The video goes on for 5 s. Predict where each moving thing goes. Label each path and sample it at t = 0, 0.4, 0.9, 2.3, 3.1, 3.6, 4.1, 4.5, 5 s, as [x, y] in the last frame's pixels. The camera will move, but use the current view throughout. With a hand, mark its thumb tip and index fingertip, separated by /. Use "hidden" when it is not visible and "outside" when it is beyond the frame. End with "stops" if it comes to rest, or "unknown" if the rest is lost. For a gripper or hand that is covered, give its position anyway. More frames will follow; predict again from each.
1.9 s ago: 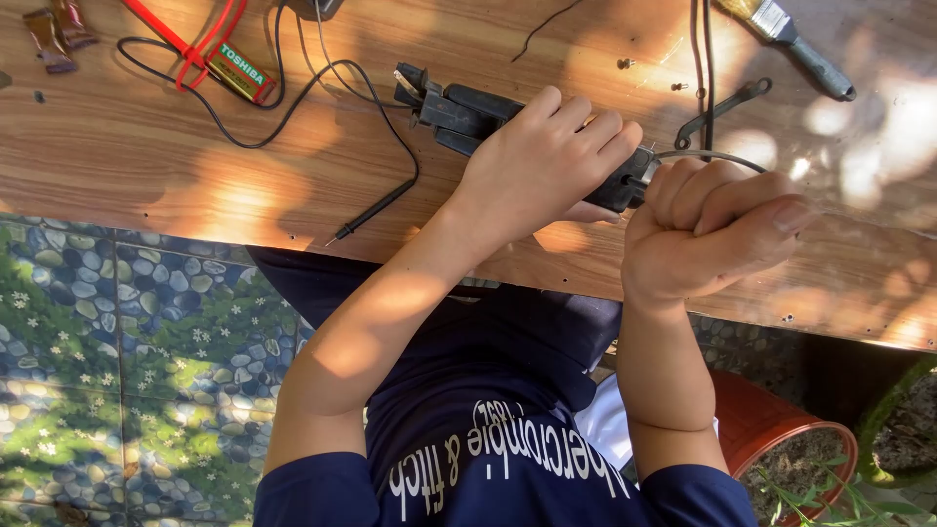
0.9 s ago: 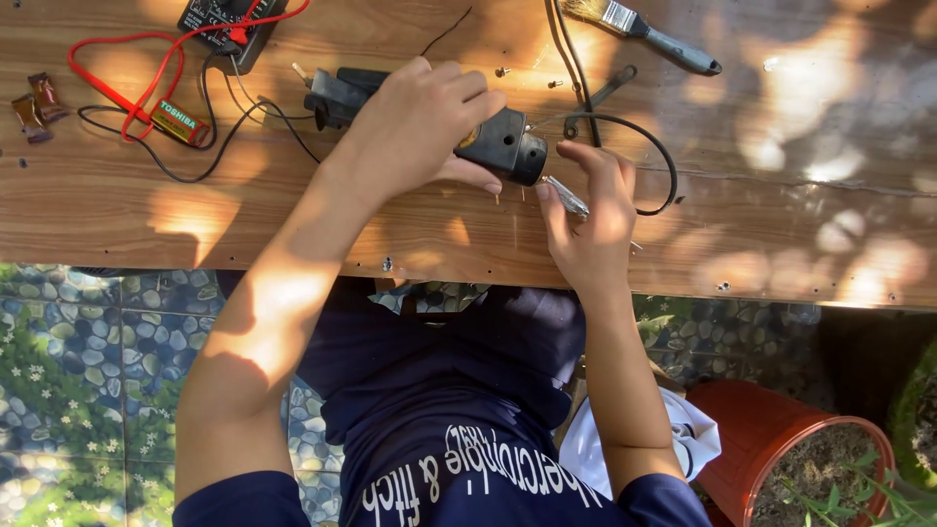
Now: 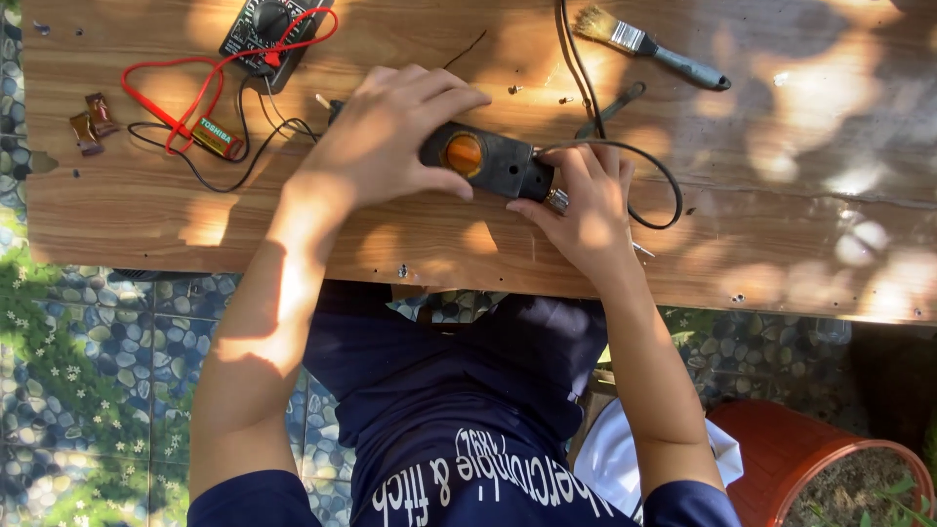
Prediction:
black fan housing with orange knob and cord: [442, 149] [438, 156] [435, 135] [434, 137] [436, 132] [433, 134] [433, 135] [430, 137] [423, 134]
left hand: [471, 201]/[486, 107] [468, 159]/[449, 158] [452, 194]/[449, 101] [427, 166]/[420, 111] [431, 171]/[420, 109] [423, 167]/[424, 106] [423, 169]/[418, 114] [422, 171]/[414, 116] [413, 166]/[417, 94]
right hand: [508, 205]/[544, 164] [507, 210]/[535, 159] [509, 200]/[544, 161] [506, 129]/[489, 138] [508, 142]/[504, 152] [463, 142]/[496, 144] [507, 143]/[481, 138] [468, 153]/[484, 137] [467, 188]/[496, 130]

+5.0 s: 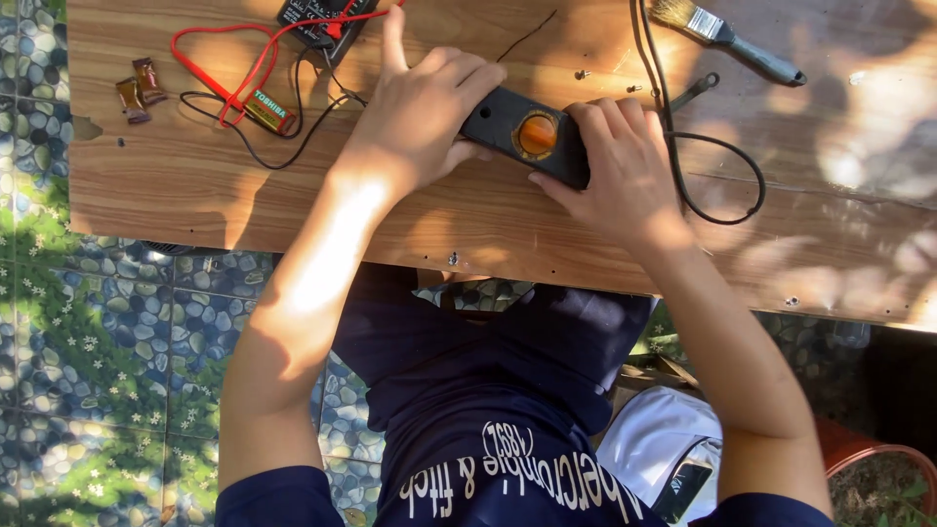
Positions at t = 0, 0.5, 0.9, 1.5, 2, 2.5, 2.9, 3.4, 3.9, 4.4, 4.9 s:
black fan housing with orange knob and cord: [495, 120] [590, 89] [669, 58] [697, 75] [714, 85] [773, 168] [840, 186] outside [912, 170] [687, 160] [678, 154]
gray link arm with ring ends: [685, 97] [685, 97] [685, 97] [685, 97] [685, 97] [685, 97] [685, 97] [692, 137] [683, 155] [787, 150] [729, 135]
left hand: [481, 153]/[497, 77] [433, 260]/[327, 226] [489, 299]/[415, 250] [487, 319]/[449, 279] [527, 282]/[516, 249] [579, 208]/[587, 166] [627, 134]/[650, 108] [603, 156]/[615, 125] [597, 167]/[612, 149] [673, 198]/[657, 152] [659, 188]/[626, 157]
right hand: [533, 178]/[571, 119] [602, 138]/[696, 100] [740, 136]/[702, 71] unknown

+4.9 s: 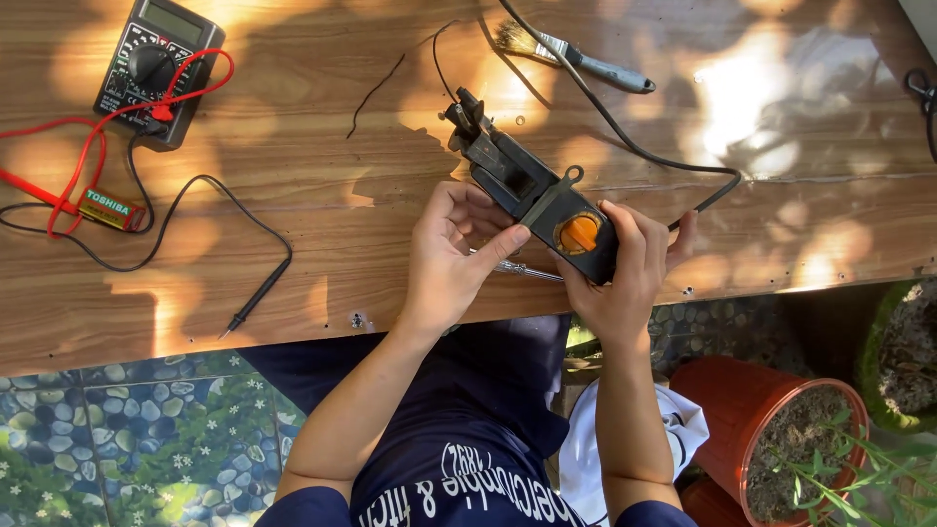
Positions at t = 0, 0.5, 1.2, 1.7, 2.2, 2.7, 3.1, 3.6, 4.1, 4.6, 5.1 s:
black fan housing with orange knob and cord: [534, 195] [529, 184] [525, 190] [538, 180] [553, 153] [530, 145] [564, 178] [643, 248] [642, 242] [633, 236] [662, 211]
gray link arm with ring ends: [545, 202] [499, 226] [465, 216] [475, 274] [424, 311] [433, 305] [438, 309] [495, 334] [528, 322] [516, 310] [569, 260]
left hand: [525, 230]/[490, 203] [481, 247]/[450, 220] [448, 239]/[438, 216] [460, 292]/[460, 269] [416, 328]/[409, 311] [424, 323]/[417, 303] [421, 326]/[425, 306] [469, 346]/[473, 319] [500, 334]/[487, 286] [488, 328]/[484, 282] [543, 276]/[568, 220]
right hand: [549, 239]/[606, 195] [538, 233]/[599, 189] [545, 245]/[601, 189] [578, 235]/[604, 179] [619, 147]/[615, 147] [538, 194]/[592, 116] [559, 205]/[628, 157] [646, 202]/[697, 231] [636, 193]/[703, 226] [667, 187]/[695, 213] [639, 199]/[724, 183]

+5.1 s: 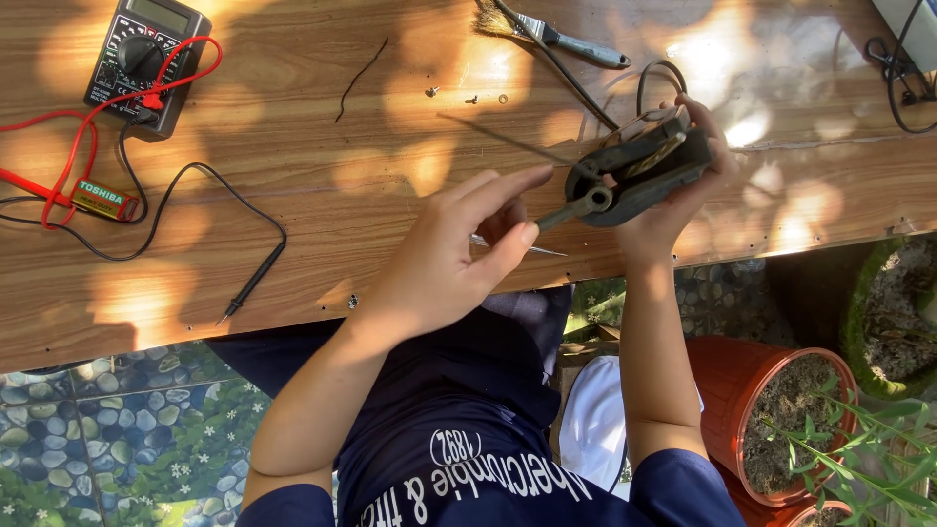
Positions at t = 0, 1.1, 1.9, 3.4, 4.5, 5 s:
black fan housing with orange knob and cord: [641, 168] [652, 209] [643, 215] [645, 212] [694, 134] [735, 85]
gray link arm with ring ends: [556, 218] [538, 262] [489, 261] [547, 262] [617, 66] hidden
left hand: [533, 228]/[553, 176] [571, 278]/[561, 251] [525, 265]/[515, 251] [574, 270]/[562, 253] [669, 85]/[654, 78] [708, 19]/[668, 54]
right hand: [619, 160]/[697, 136] [653, 167]/[688, 138] [589, 183]/[680, 163] [591, 189]/[683, 160] [628, 155]/[662, 100] [580, 217]/[592, 214]

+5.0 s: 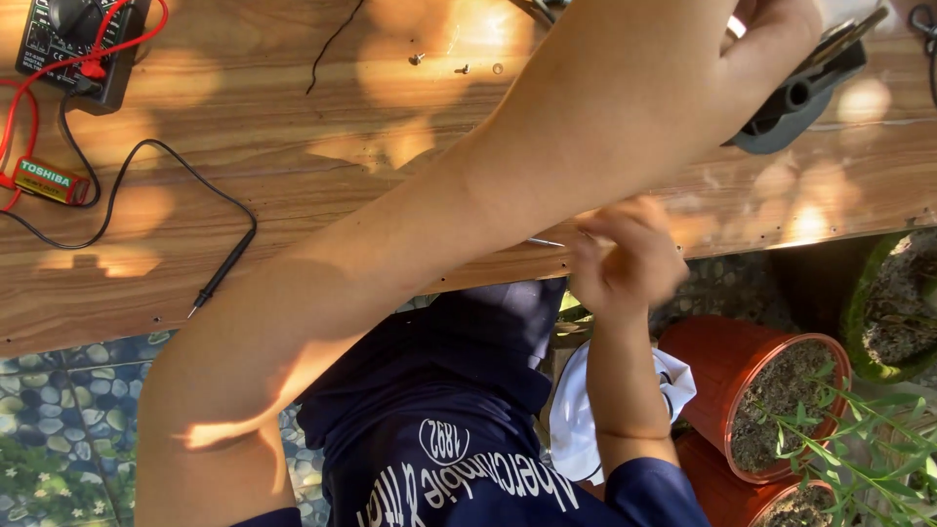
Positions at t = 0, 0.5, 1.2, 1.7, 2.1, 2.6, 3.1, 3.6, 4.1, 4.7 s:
black fan housing with orange knob and cord: [798, 91] [794, 111] [788, 124] [816, 177] [764, 182] [754, 175] [778, 164] [787, 159] [803, 118] [788, 109]
gray link arm with ring ends: hidden hidden [745, 24] [739, 100] [665, 156] [654, 161] [676, 136] [700, 68] [723, 6] outside
small dark screw: [461, 69] hidden hidden outside [819, 224] [805, 230] [800, 204] [823, 145] [847, 83] [830, 66]
left hand: [773, 1]/[714, 45] [775, 11]/[694, 66] [796, 33]/[751, 47] [795, 145]/[771, 136] [724, 170]/[715, 144] [715, 170]/[688, 156] [737, 148]/[717, 137] [771, 82]/[746, 72] [790, 20]/[775, 3] [770, 3]/outside
right hand: [587, 219]/[601, 216] [466, 111]/[473, 117] [511, 239]/[528, 248] [925, 324]/[898, 283] [800, 219]/[791, 197] [785, 224]/[777, 206] [760, 195]/[788, 194] [793, 117]/[803, 121] [848, 46]/[822, 70] [860, 15]/[808, 49]

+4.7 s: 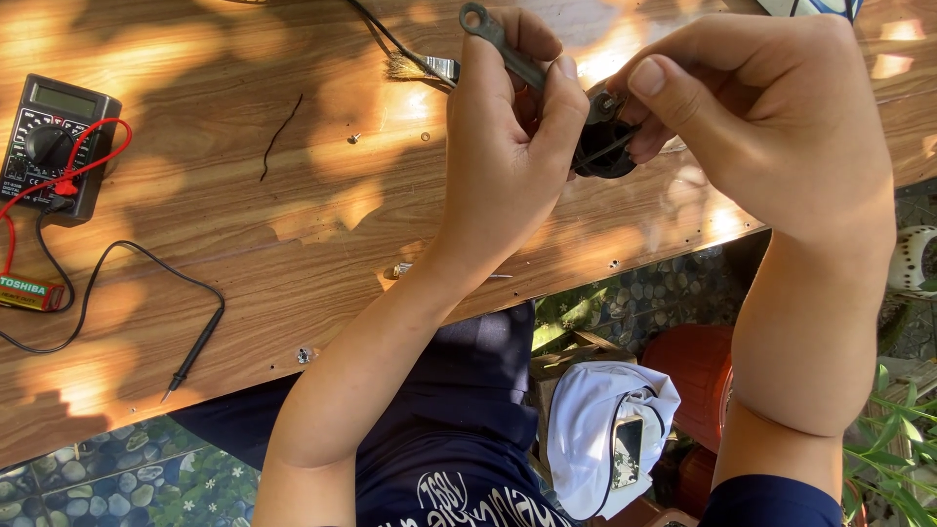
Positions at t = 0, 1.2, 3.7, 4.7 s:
black fan housing with orange knob and cord: [603, 135] [623, 125] [617, 121] [462, 203]
clear-handled tester screwdriver: [410, 271] hidden [902, 34] hidden
gray link arm with ring ends: [524, 67] [530, 67] [517, 62] [340, 220]
left hand: [564, 66]/[557, 58] [570, 61]/[556, 80] [562, 65]/[554, 55] [323, 203]/[340, 189]
right hand: [634, 64]/[617, 90] [457, 275]/[425, 262] outside [446, 205]/[486, 140]

